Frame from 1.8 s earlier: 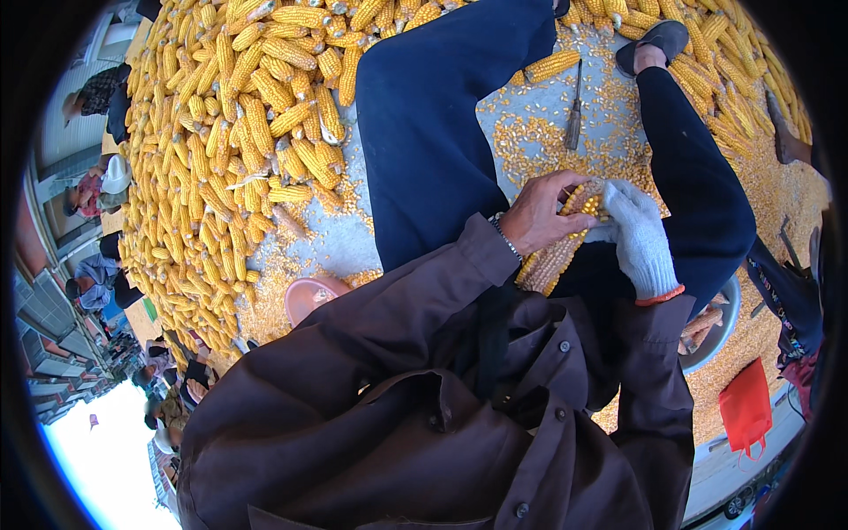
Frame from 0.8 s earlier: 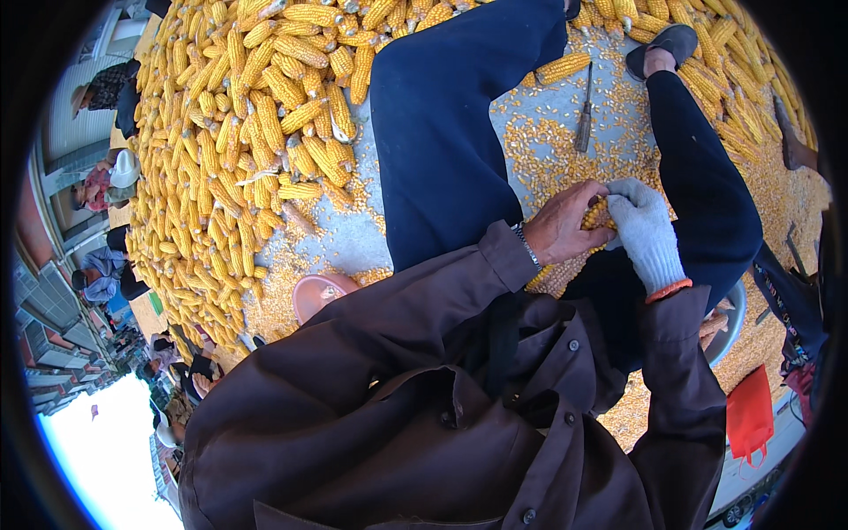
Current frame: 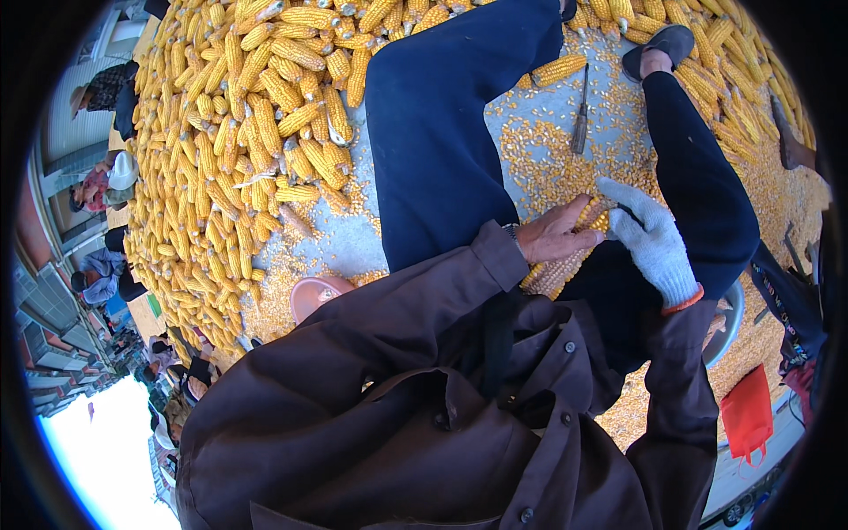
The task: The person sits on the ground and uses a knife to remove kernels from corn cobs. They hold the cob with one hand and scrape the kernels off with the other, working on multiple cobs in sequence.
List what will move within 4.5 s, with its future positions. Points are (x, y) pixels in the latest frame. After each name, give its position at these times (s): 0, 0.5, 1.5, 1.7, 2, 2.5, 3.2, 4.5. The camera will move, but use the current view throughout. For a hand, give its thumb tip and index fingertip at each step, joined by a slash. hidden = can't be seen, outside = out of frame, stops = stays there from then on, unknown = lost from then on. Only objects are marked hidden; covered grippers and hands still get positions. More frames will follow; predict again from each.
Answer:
left hand: (604, 238)/(601, 204) (604, 249)/(613, 207) (597, 212)/(594, 214) (594, 207)/(593, 202) (593, 210)/(583, 188) (585, 199)/(579, 183) (584, 196)/(580, 183) (580, 183)/(571, 171)
right hand: (614, 216)/(605, 184) (612, 220)/(601, 201) (621, 200)/(609, 182) (610, 214)/(616, 189) (599, 213)/(611, 193) (603, 214)/(607, 195) (604, 205)/(606, 188) (592, 206)/(588, 200)

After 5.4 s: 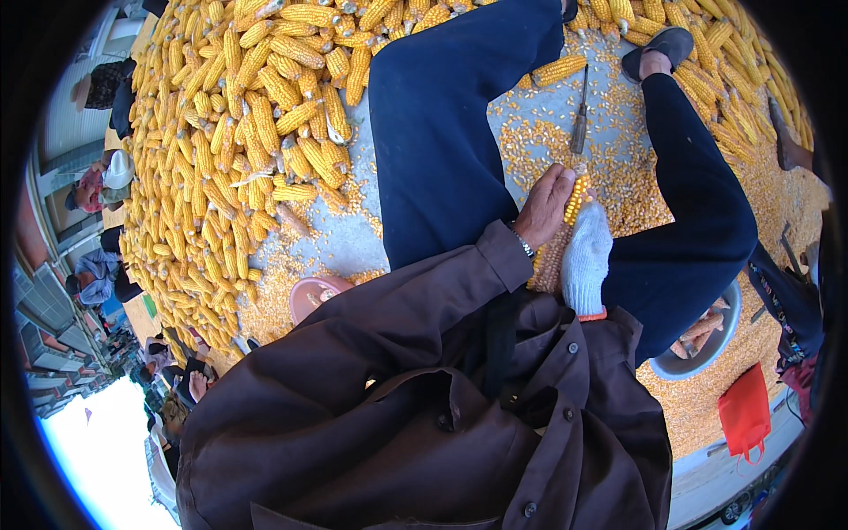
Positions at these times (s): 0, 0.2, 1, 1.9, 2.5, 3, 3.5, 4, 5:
partly shelled corn cob: (558, 236) (558, 236) (558, 236) (557, 237) (559, 239) (564, 241) (570, 245) (586, 237) (584, 236)
left hand: (570, 171)/(576, 187) (567, 171)/(576, 185) (564, 169)/(572, 182) (570, 173)/(564, 187) (574, 175)/(570, 188) (582, 180)/(571, 192) (591, 193)/(583, 185) (596, 259)/(585, 215) (595, 251)/(598, 237)
right hand: (586, 207)/(583, 195) (587, 206)/(581, 194) (586, 208)/(580, 193) (578, 203)/(576, 197) (583, 205)/(582, 199) (592, 199)/(594, 192) (598, 199)/(602, 189) (621, 185)/(625, 184) (593, 204)/(635, 166)

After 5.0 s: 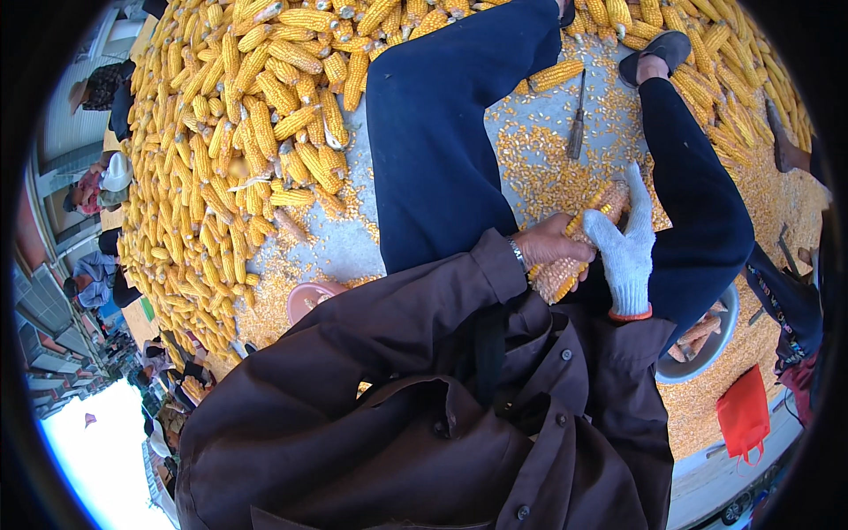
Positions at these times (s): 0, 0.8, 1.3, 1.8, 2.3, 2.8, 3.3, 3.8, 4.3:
partly shelled corn cob: (580, 242) (583, 248) (587, 239) (604, 236) (614, 239) (615, 242) (612, 242) (610, 243) (596, 244)
left hand: (592, 257)/(595, 243) (595, 262)/(591, 251) (597, 226)/(601, 243) (605, 262)/(605, 237) (601, 254)/(606, 235) (590, 237)/(599, 240) (594, 257)/(598, 241) (603, 252)/(591, 241) (599, 241)/(587, 246)
right hand: (589, 210)/(632, 172) (648, 181)/(622, 184) (655, 190)/(617, 181) (670, 198)/(638, 189) (681, 208)/(647, 197) (681, 213)/(648, 194) (679, 211)/(643, 194) (676, 212)/(641, 196) (667, 209)/(633, 194)

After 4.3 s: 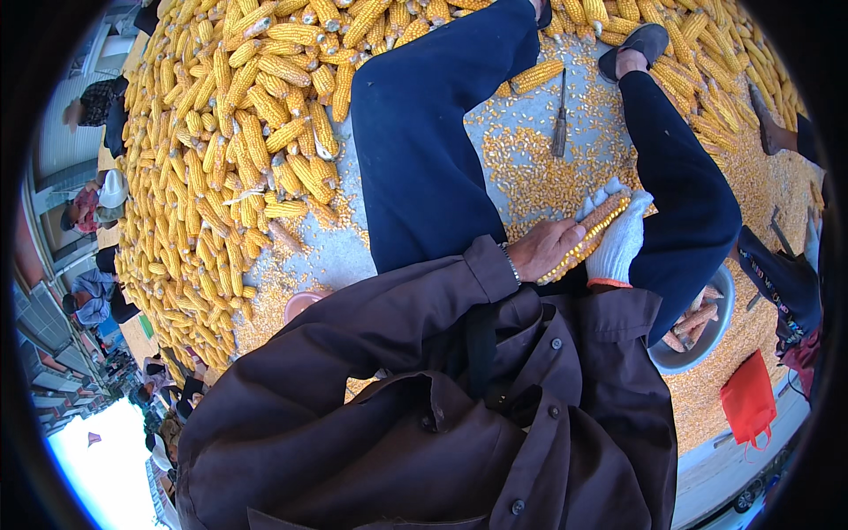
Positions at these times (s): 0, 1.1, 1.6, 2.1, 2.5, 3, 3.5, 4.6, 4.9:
partly shelled corn cob: (583, 236) (576, 238) (568, 247) (569, 267) (574, 270) (575, 257) (571, 253) (570, 244) (573, 242)
left hand: (585, 232)/(574, 239) (589, 238)/(578, 225) (581, 254)/(577, 245) (574, 283)/(579, 261) (575, 282)/(566, 263) (585, 258)/(565, 252) (573, 232)/(555, 245) (564, 222)/(562, 236) (574, 258)/(564, 239)
right hand: (650, 196)/(616, 185) (638, 196)/(615, 187) (592, 227)/(606, 195) (572, 252)/(589, 248) (574, 215)/(587, 234) (631, 193)/(624, 181) (603, 203)/(604, 212) (618, 189)/(610, 189) (623, 186)/(612, 185)

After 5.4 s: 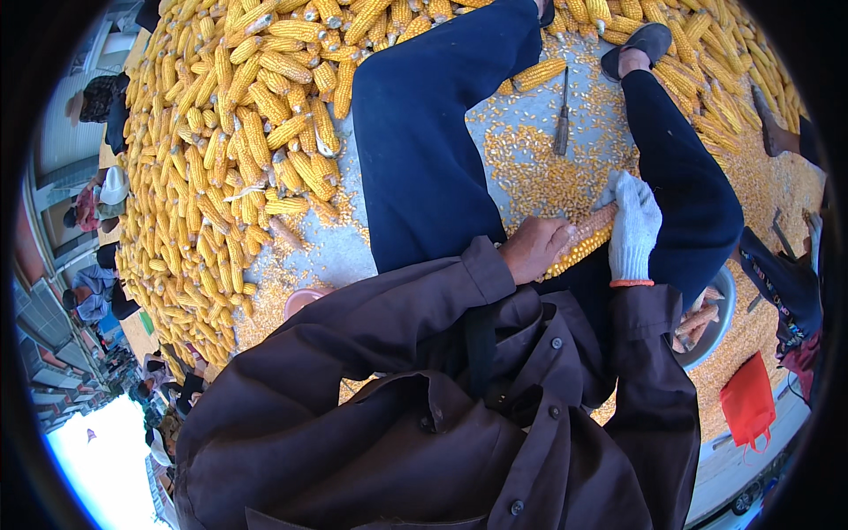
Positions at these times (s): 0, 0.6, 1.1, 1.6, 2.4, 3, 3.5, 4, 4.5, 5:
partly shelled corn cob: (574, 242) (576, 235) (579, 237) (582, 236) (581, 235) (585, 224) (586, 209) (551, 185) (533, 197) (532, 202)
left hand: (574, 232)/(562, 238) (566, 207)/(561, 224) (568, 217)/(566, 228) (575, 237)/(566, 231) (564, 204)/(572, 217) (549, 207)/(566, 215) (543, 186)/(561, 185) (513, 122)/(535, 135) (516, 121)/(534, 149) (513, 121)/(532, 152)
right hand: (624, 175)/(615, 179) (632, 174)/(620, 175) (635, 177)/(621, 175) (638, 176)/(622, 181) (635, 176)/(619, 176) (648, 183)/(631, 188) (653, 192)/(632, 191) (621, 211)/(594, 200) (546, 219)/(544, 227) (554, 215)/(541, 223)

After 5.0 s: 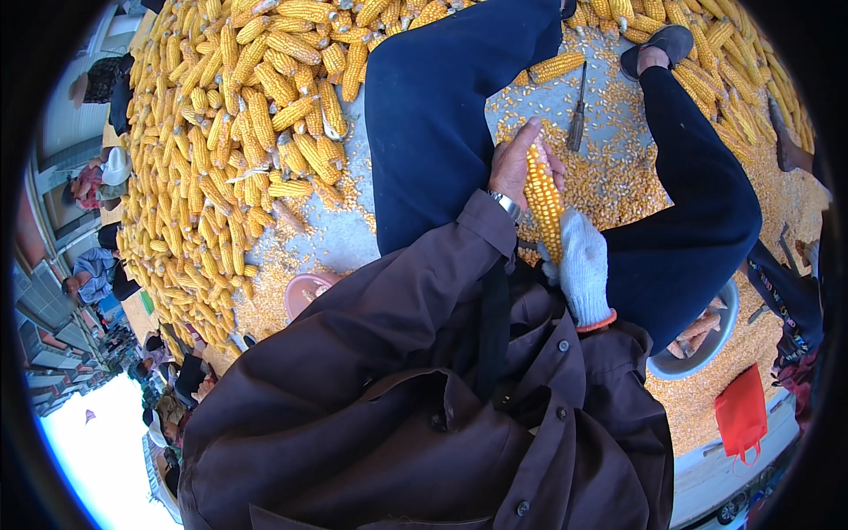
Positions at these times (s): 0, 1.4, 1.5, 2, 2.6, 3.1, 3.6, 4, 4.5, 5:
partly shelled corn cob: (545, 199) (546, 210) (548, 211) (552, 218) (554, 222) (554, 222) (560, 221) (567, 224) (565, 223) (562, 220)
left hand: (531, 115)/(548, 148) (533, 124)/(562, 167) (533, 125)/(564, 169) (543, 132)/(571, 174) (550, 136)/(578, 179) (542, 138)/(572, 178) (556, 142)/(581, 177) (574, 160)/(584, 183) (571, 158)/(583, 180) (574, 164)/(577, 171)
right hand: (567, 215)/(553, 221) (559, 205)/(551, 212) (563, 204)/(552, 211) (567, 202)/(556, 201) (575, 198)/(559, 197) (572, 203)/(559, 201) (576, 200)/(568, 197) (587, 198)/(581, 191) (585, 198)/(575, 192) (578, 202)/(568, 194)

